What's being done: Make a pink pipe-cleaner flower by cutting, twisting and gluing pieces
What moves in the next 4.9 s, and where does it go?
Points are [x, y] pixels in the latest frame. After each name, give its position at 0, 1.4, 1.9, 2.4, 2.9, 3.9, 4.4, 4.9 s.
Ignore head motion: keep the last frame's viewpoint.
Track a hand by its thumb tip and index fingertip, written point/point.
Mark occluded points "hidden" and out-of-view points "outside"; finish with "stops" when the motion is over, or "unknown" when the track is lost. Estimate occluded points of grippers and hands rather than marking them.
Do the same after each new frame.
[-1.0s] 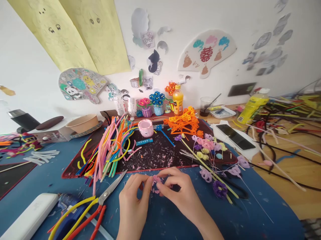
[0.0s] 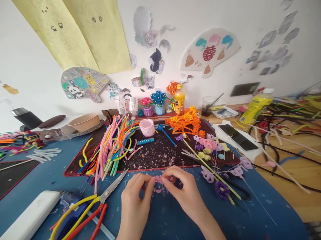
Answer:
small pink pipe-cleaner pot with a face: [147, 127] [147, 127] [147, 127] [145, 127] [145, 126] [150, 141] [149, 138] [147, 128]
tiny pink pipe-cleaner piece: [159, 179] [163, 175] [148, 161] [139, 124] hidden hidden hidden hidden
left hand: [155, 179]/[155, 186] [148, 177]/[149, 172] [146, 161]/[145, 167] [140, 123]/[139, 124] [137, 119]/[137, 121] [141, 132]/[142, 136] [141, 129]/[144, 133] [143, 122]/[142, 123]
right hand: [163, 177]/[161, 180] [165, 175]/[166, 185] [152, 159]/[155, 167] [144, 136]/[146, 123] [144, 128]/[148, 117] [146, 160]/[158, 126] [147, 150]/[155, 124] [144, 137]/[150, 116]

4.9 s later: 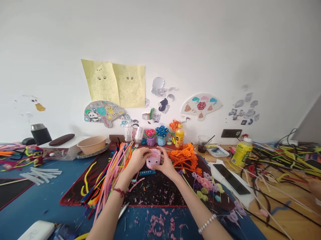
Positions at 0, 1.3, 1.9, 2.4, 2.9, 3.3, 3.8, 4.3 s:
left hand: [153, 154]/[151, 154] [152, 160]/[151, 158] [149, 158]/[149, 156] [146, 165]/[149, 165] [141, 200]/[145, 198] [135, 220]/[145, 204] [145, 216]/[152, 211] [147, 200]/[149, 207]
right hand: [152, 167]/[158, 148] [151, 159]/[151, 158] [157, 156]/[154, 154] unknown

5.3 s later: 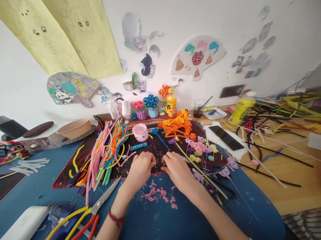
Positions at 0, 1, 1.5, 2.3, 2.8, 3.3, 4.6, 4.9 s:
left hand: [152, 164]/[154, 168] [157, 172]/[159, 178] [164, 166]/[164, 166] [153, 173]/[154, 178] [150, 179]/[155, 182] [143, 190]/[158, 184] [159, 194]/[160, 196] [153, 191]/[156, 191]
right hand: [165, 166]/[164, 166] [174, 173]/[168, 172] unknown

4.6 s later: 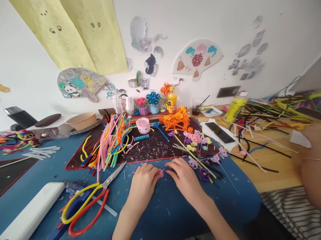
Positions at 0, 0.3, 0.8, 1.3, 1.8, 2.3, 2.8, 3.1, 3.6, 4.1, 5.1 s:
clump of pink pipe-cleaner fluff: [160, 173] [160, 172] [158, 173] [158, 171] [164, 168] [163, 167] [163, 167] [160, 169] [161, 169] [171, 166] [176, 166]
left hand: [159, 174]/[159, 176] [154, 170]/[156, 172] [154, 172]/[156, 174] [151, 171]/[157, 169] [145, 168]/[147, 164] [160, 167]/[161, 166] [159, 169]/[161, 166] [160, 168]/[163, 166] [157, 168]/[160, 169] [154, 178]/[154, 171] [160, 169]/[162, 165]
right hand: [168, 171]/[164, 168] [165, 171]/[161, 170] [160, 173]/[158, 172] [162, 173]/[158, 170] [161, 163]/[161, 166] [162, 165]/[161, 164] [161, 165]/[161, 167] [162, 164]/[157, 170] [162, 166]/[156, 169] [170, 163]/[169, 165] [178, 162]/[176, 163]

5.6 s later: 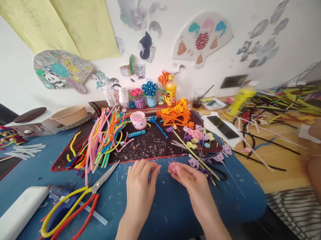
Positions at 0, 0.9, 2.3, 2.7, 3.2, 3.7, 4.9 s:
clump of pink pipe-cleaner fluff: [174, 168] [176, 169] [190, 165] [184, 171] [160, 173] [166, 176] [171, 175]
left hand: [159, 168]/[160, 171] [147, 166]/[147, 172] [173, 171]/[174, 173] [125, 173]/[126, 173] [141, 173]/[143, 177] [143, 163]/[144, 163] [134, 162]/[134, 164]
right hand: [177, 166]/[172, 165] [177, 166]/[173, 162] [194, 162]/[190, 160] [180, 168]/[178, 166] [166, 171]/[159, 169] [168, 172]/[162, 170] [169, 173]/[166, 169]

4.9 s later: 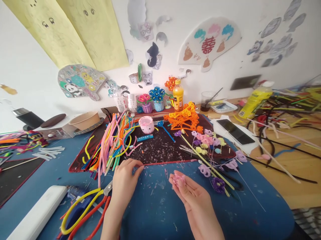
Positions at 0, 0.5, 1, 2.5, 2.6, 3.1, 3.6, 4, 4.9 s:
clump of pink pipe-cleaner fluff: [180, 181] [183, 180] [185, 180] [186, 180] [187, 180] [187, 181] [188, 181] stops
left hand: [143, 165]/[143, 167] [144, 163]/[144, 168] [150, 159]/[150, 163] [160, 162]/[160, 166] [161, 163]/[161, 167] [163, 156]/[163, 161] [168, 154]/[168, 158] [169, 154]/[170, 157] [166, 158]/[166, 162]
right hand: [178, 178]/[175, 174] [183, 177]/[179, 174] [184, 176]/[181, 174] [186, 177]/[181, 174] [186, 177]/[181, 174] [187, 176]/[182, 174] [189, 175]/[183, 174] [189, 176]/[183, 174] [190, 178]/[183, 177]

